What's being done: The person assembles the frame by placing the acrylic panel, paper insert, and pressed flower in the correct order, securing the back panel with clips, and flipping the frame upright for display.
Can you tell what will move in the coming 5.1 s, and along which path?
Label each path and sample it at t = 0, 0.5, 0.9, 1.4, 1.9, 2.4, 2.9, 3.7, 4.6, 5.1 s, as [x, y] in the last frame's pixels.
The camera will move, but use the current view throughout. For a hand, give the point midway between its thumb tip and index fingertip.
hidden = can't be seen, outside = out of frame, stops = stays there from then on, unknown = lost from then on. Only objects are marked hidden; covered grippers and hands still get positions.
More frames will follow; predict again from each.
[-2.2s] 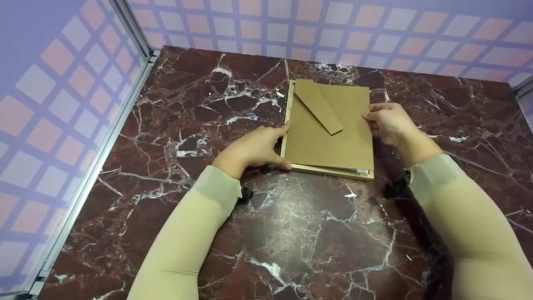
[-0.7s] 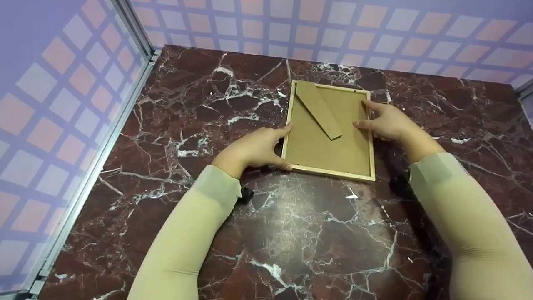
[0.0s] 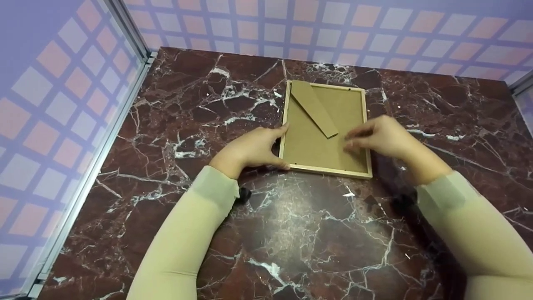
right hand: [343, 138] [342, 162] [341, 162] [341, 162] [343, 163] [345, 165] [343, 161] [294, 158] stops

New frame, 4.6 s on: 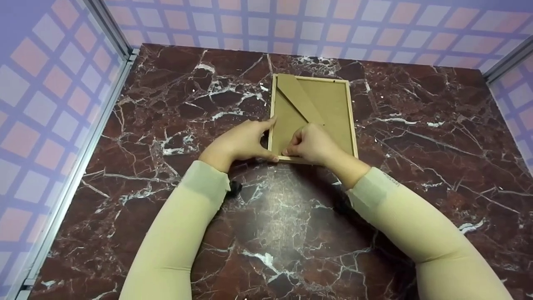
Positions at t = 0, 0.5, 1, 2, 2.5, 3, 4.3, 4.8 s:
right hand: [285, 151] [285, 151] [287, 151] [276, 137] [275, 136] [276, 136] [278, 136] [286, 124]

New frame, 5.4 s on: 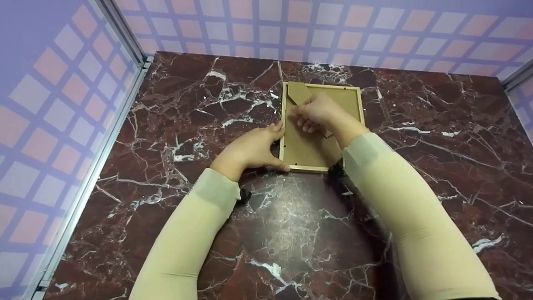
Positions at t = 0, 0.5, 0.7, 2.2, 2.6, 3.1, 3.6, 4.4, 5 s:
light wooden picture frame: [323, 127] [323, 128] [323, 128] [323, 127] [323, 126] [326, 133] [329, 146] [329, 148] [328, 143]
brown back panel with stand: [323, 127] [323, 127] [323, 127] [323, 127] [323, 127] [326, 133] [329, 146] [330, 149] [330, 143]
left hand: [284, 144] [284, 144] [284, 144] [286, 144] [285, 144] [286, 150] [287, 163] [278, 158] [265, 133]
right hand: [290, 113] [285, 109] [284, 110] [287, 112] [287, 112] [342, 89] [355, 95] [367, 115] [378, 134]

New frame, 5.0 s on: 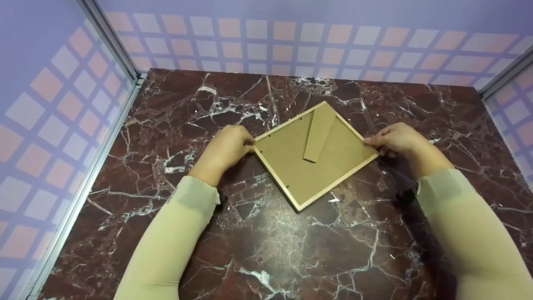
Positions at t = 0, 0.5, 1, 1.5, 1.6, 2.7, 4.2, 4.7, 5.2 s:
left hand: [254, 144] [266, 148] [264, 160] [266, 161] [266, 162] [266, 162] [264, 156] [255, 150] [270, 138]
right hand: [362, 143] [362, 159] [363, 171] [361, 173] [361, 174] [361, 176] [358, 119] [365, 133] [366, 168]

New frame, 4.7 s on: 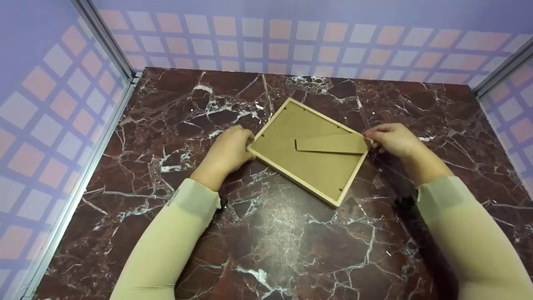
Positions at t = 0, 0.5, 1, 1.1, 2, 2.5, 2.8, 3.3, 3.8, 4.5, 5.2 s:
light wooden picture frame: [311, 150] [311, 155] [303, 161] stops
brown back panel with stand: [311, 150] [311, 155] [303, 161] stops
left hand: [252, 149] [266, 137] [267, 142] [267, 143] [266, 152] [267, 149] [267, 149] [266, 153] [268, 146] [267, 146] [258, 148]
right hand: [361, 131] [362, 166] [351, 198] [349, 199] [335, 180] [334, 180] [337, 177] [336, 176] [335, 177] [336, 176] [343, 154]

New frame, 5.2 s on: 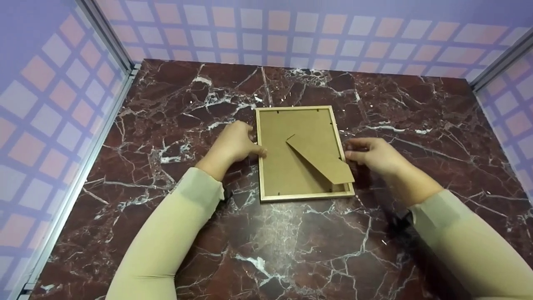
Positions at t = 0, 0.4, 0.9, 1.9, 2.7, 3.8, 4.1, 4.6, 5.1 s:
light wooden picture frame: [301, 152] [301, 149] [303, 138] [303, 134] [310, 113] [316, 97] [316, 95] [319, 96] [322, 98]
brown back panel with stand: [301, 152] [301, 149] [303, 138] [303, 134] [310, 113] [316, 97] [316, 95] [319, 96] [322, 98]
left hand: [257, 140] [265, 140] [261, 121] [263, 110] [269, 102] [269, 90] [269, 88] [270, 91] [273, 94]
right hand: [341, 146] [332, 145] [335, 135] [337, 133] [346, 115] [335, 119] [335, 119] [336, 129] [336, 152]

